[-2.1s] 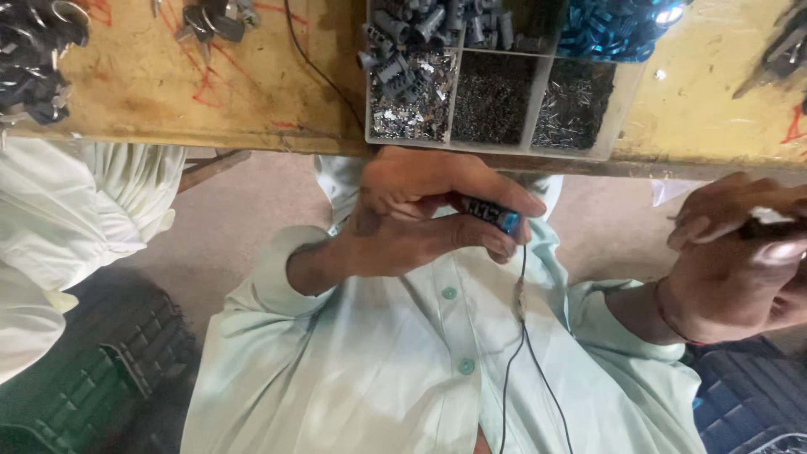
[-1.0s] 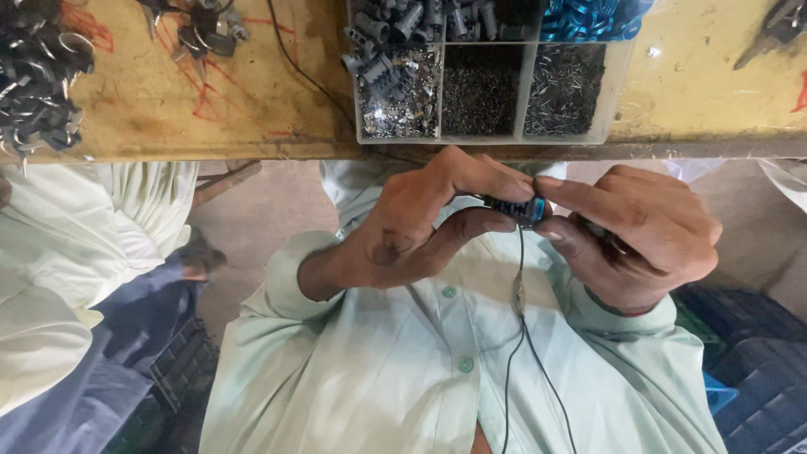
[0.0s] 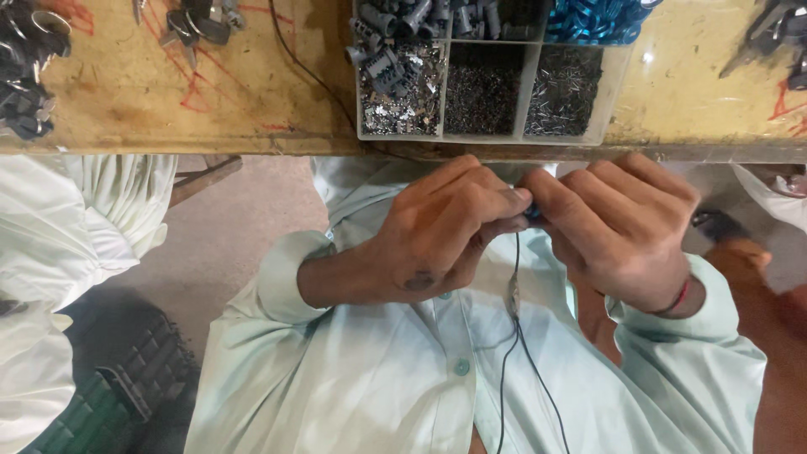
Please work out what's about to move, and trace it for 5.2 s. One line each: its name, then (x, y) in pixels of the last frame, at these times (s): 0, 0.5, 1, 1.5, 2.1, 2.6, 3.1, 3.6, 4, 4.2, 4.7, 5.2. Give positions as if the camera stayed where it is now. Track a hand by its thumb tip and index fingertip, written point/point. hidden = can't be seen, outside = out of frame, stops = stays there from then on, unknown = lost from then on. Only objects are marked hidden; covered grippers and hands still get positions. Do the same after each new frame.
lock cylinder with blue cap: (527, 211) (535, 199) (515, 173) (523, 185) (512, 199) (508, 184) (522, 182) (507, 164) (501, 159) (503, 151) (508, 134) (528, 142)
black-headed keys on a ring: hidden hidden (609, 180) (602, 200) (551, 211) (550, 200) (560, 177) (552, 169) (551, 169) (552, 162) (560, 172) (575, 172)
left hand: (524, 223)/(515, 208) (521, 216)/(546, 183) (494, 173)/(515, 161) (509, 189)/(524, 168) (503, 200)/(516, 181) (508, 190)/(517, 167) (527, 214)/(532, 159) (517, 191)/(524, 137) (518, 188)/(524, 129) (512, 186)/(522, 120) (521, 169)/(527, 106) (535, 169)/(549, 114)
right hand: (543, 197)/(526, 170) (530, 198)/(559, 186) (608, 173)/(615, 122) (596, 181)/(614, 136) (534, 199)/(554, 156) (520, 197)/(545, 139) (544, 173)/(532, 128) (534, 165)/(529, 105) (521, 173)/(531, 109) (530, 161)/(529, 100) (535, 176)/(575, 82) (527, 183)/(560, 89)

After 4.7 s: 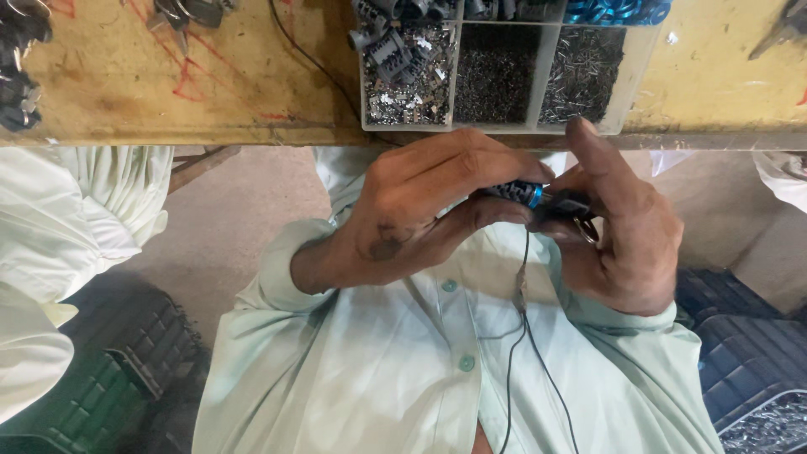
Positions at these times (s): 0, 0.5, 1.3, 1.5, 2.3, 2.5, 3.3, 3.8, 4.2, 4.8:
lock cylinder with blue cap: (517, 192) (534, 198) (544, 263) (546, 266) (628, 186) (647, 167) (651, 179) (644, 186) (662, 206) (638, 203)
black-headed keys on a ring: (567, 211) (580, 219) (577, 265) (572, 265) (666, 208) (678, 184) outside (777, 179) outside (762, 178)
left hand: (529, 221)/(537, 171) (543, 222)/(559, 177) (555, 274)/(576, 239) (561, 279)/(582, 243) (657, 156)/(705, 138) (659, 149)/(695, 104) (677, 196)/(693, 145) (666, 199)/(691, 146) (680, 223)/(703, 176) (660, 219)/(679, 173)
right hand: (542, 208)/(585, 128) (534, 222)/(569, 143) (580, 231)/(617, 247) (580, 233)/(604, 245) (679, 179)/(716, 174) (679, 144)/(742, 135) (785, 162)/outside (752, 197)/outside (803, 182)/outside (726, 204)/(748, 127)

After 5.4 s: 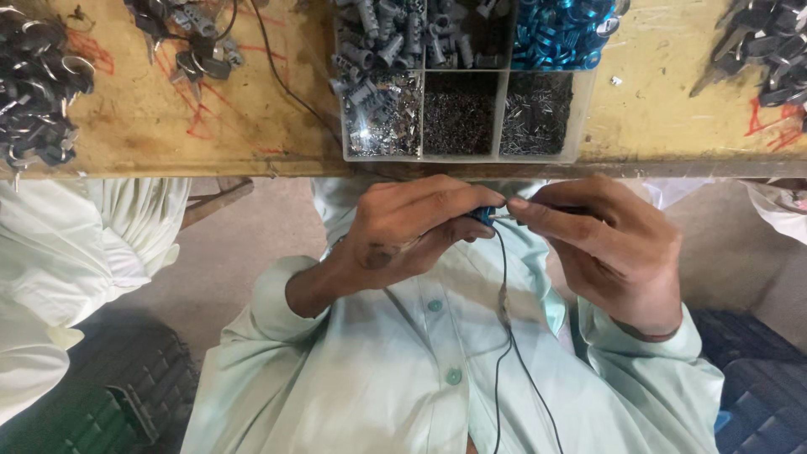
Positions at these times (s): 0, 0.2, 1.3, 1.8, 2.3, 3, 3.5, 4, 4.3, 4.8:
lock cylinder with blue cap: (480, 216) (481, 216) (726, 84) (719, 26) stops
black-headed keys on a ring: (520, 218) (535, 216) (751, 130) (696, 75) stops
small silver metal piece: hidden hidden hidden hidden hidden (428, 142) (465, 141) (496, 168) (502, 177) (498, 176)
left hand: (485, 229)/(495, 193) (483, 235)/(493, 198) (489, 180)/(486, 111) (391, 148)/(386, 146) (371, 144)/(362, 137) (422, 145)/(431, 131) (448, 142)/(451, 129) (474, 171)/(486, 151) (472, 179)/(483, 162) (474, 179)/(477, 166)
right hand: (541, 224)/(529, 205) (549, 223)/(541, 191) (716, 123)/(777, 82) (458, 163)/(465, 153) (445, 135)/(460, 128) (476, 131)/(479, 131) (482, 150)/(483, 145) (516, 171)/(504, 166) (521, 184)/(515, 175) (516, 163)/(535, 120)

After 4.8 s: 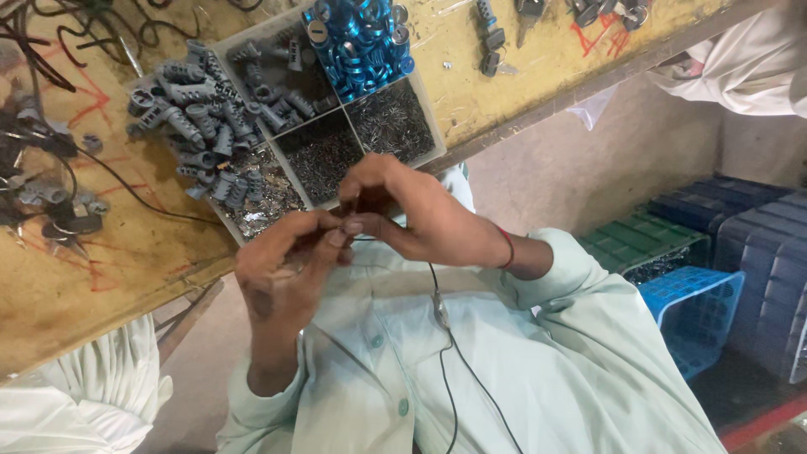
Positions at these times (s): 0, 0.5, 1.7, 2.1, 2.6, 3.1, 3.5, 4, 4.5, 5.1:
grey lock cylinder: hidden hidden hidden hidden hidden hidden hidden (369, 218) (343, 232) (347, 222)
small silver metal piece: (345, 228) (333, 226) (336, 213) (329, 220) (310, 228) (352, 235) (330, 233) (353, 233) hidden hidden
left hand: (338, 233)/(334, 223) (327, 225)/(325, 216) (329, 220)/(325, 206) (325, 226)/(320, 213) (315, 244)/(314, 238) (346, 241)/(352, 237) (321, 244)/(330, 233) (349, 242)/(346, 237) (331, 250)/(329, 253) (357, 228)/(344, 212)
right hand: (343, 221)/(341, 184) (398, 139)/(399, 132) (354, 228)/(350, 198) (347, 230)/(343, 201) (357, 253)/(322, 235) (275, 81)/(265, 75) (297, 127)/(282, 105) (375, 223)/(357, 200) (362, 224)/(332, 217) (399, 153)/(385, 124)

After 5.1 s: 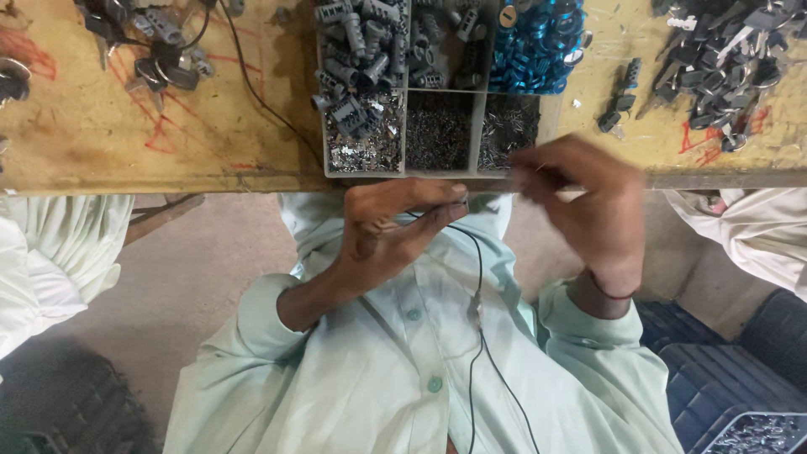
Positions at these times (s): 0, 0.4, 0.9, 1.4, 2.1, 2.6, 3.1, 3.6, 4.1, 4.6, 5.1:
lock cylinder with blue cap: (632, 74) (632, 74) (632, 74) (632, 74) (632, 74) (632, 74) (632, 74) (632, 74) (679, 142) (484, 157) hidden
black-headed keys on a ring: (615, 113) (615, 113) (615, 113) (615, 113) (615, 113) (615, 113) (615, 113) (615, 113) (690, 178) (507, 188) hidden
grey lock cylinder: (454, 202) (439, 206) (479, 203) (493, 208) (516, 221) (523, 193) (528, 205) (536, 205) (555, 214) (490, 201) hidden
blue metal cap: hidden (571, 86) (498, 206) (513, 214) (525, 204) (535, 195) (542, 209) (546, 207) (568, 215) (512, 204) hidden
left hand: (458, 210)/(457, 193) (459, 213)/(459, 204) (462, 223)/(476, 206) (477, 223)/(481, 216) (521, 233)/(534, 207) (526, 206)/(541, 180) (528, 219)/(548, 193) (538, 218)/(557, 192) (554, 223)/(575, 197) (503, 221)/(508, 187) (413, 230)/(420, 231)
right hand: (511, 169)/(517, 143) (575, 90)/(585, 90) (501, 215)/(504, 193) (527, 211)/(521, 200) (534, 212)/(540, 188) (651, 59)/(671, 45) (647, 2)/outside (705, 99)/(735, 84) (672, 178)/(715, 167) (489, 234)/(532, 183) (775, 67)/outside

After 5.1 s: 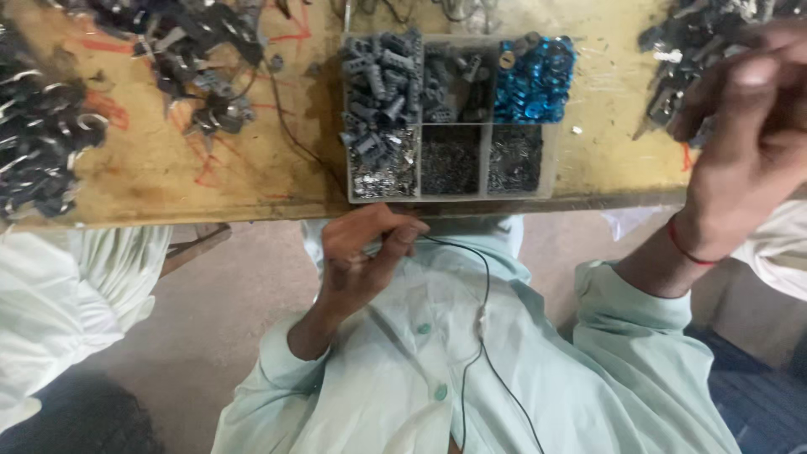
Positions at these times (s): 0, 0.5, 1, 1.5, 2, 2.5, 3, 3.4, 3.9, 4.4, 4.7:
grey lock cylinder: hidden hidden hidden (486, 134) (454, 213) (475, 245) (481, 240) (473, 236) (491, 250) (507, 231) (507, 229)
blue metal cap: hidden hidden hidden hidden hidden hidden hidden hidden (542, 135) (527, 228) (513, 227)
small silver metal piece: (576, 130) (529, 175) (483, 219) (483, 229) (476, 221) (479, 228) hidden hidden hidden hidden hidden
left hand: (415, 227)/(421, 228) (492, 247)/(494, 239) (481, 229)/(488, 223) (465, 244)/(474, 242) (436, 237)/(445, 233) (463, 252)/(454, 251) (466, 239)/(461, 235) (474, 251)/(469, 232) (479, 261)/(484, 254) (488, 248)/(489, 245) (504, 247)/(511, 220)
right hand: (668, 88)/(713, 49) (593, 136)/(596, 135) (494, 229)/(497, 219) (485, 148)/(489, 138) (464, 220)/(466, 191) (490, 240)/(476, 231) (490, 242)/(485, 227) (488, 243)/(483, 225) (551, 140)/(563, 126) (528, 229)/(530, 220) (511, 234)/(515, 206)

